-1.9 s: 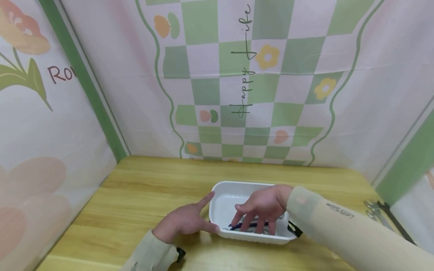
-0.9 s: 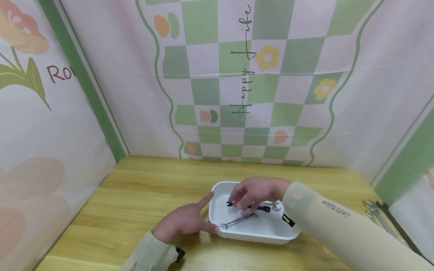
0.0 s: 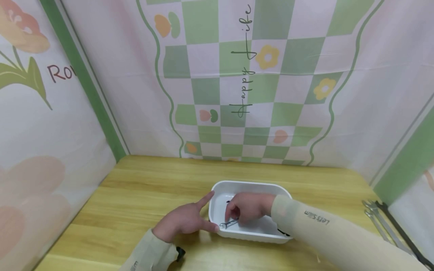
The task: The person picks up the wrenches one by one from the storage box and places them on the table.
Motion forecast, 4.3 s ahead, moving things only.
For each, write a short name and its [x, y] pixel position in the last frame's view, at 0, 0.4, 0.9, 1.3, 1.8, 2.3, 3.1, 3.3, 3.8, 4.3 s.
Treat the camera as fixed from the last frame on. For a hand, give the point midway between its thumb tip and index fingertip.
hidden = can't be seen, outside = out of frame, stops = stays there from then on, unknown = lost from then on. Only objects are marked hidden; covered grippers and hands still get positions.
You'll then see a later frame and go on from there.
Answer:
small silver wrench: [237, 221] [237, 221] [237, 221] [237, 220] [238, 217] [246, 210] [251, 200] [252, 194] [271, 181] [291, 175]
right hand: [245, 220] [243, 218] [245, 220] [241, 221] [239, 217] [242, 207] [247, 190] [249, 184] [269, 167] [291, 163]

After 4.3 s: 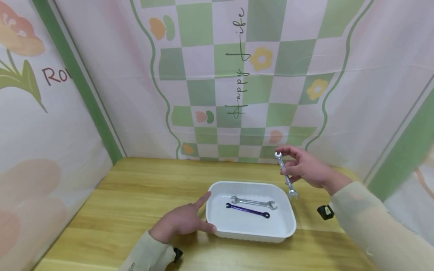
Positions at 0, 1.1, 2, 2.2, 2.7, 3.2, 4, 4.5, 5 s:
small silver wrench: [286, 175] [336, 195] [344, 228] [347, 229] [348, 229] [360, 231] hidden hidden [371, 232]
right hand: [286, 162] [335, 179] [341, 211] [342, 212] [348, 221] [362, 224] unknown

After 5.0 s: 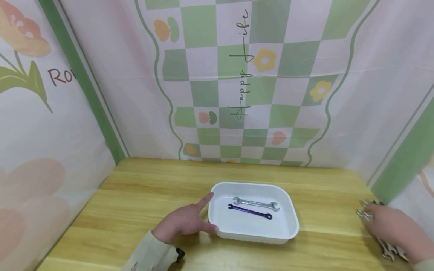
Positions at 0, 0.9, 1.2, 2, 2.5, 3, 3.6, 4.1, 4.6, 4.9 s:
right hand: [369, 210] [303, 157] [272, 169] [247, 203] [243, 206] [243, 209] [240, 208] [239, 210] [241, 213] [241, 209]

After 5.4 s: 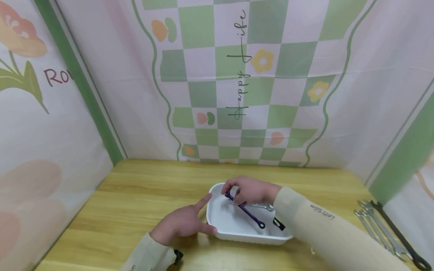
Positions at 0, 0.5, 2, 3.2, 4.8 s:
purple wrench: [245, 210] [248, 195] [333, 190] [340, 228] hidden
right hand: [239, 199] [242, 180] [330, 171] [334, 209] unknown

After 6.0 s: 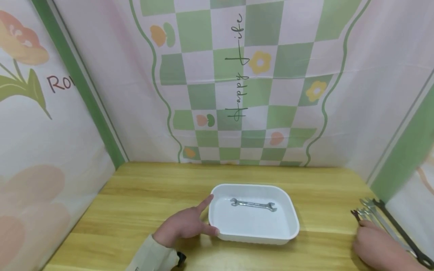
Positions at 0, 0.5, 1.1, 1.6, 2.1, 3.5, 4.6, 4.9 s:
right hand: [374, 249] [371, 243] [343, 173] [301, 155] [262, 166] [245, 200] [246, 206] [241, 205]

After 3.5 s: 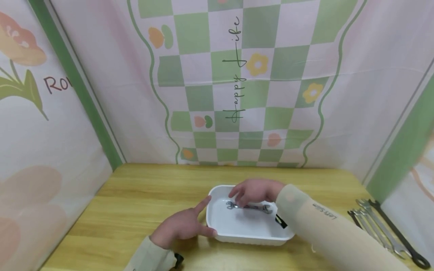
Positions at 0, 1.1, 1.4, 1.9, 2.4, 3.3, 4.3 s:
larger silver wrench: [250, 207] [248, 209] [248, 210] [247, 213] [247, 218] [246, 217] [253, 190]
right hand: [242, 201] [243, 207] [239, 206] [240, 208] [241, 213] [240, 207] [250, 176]

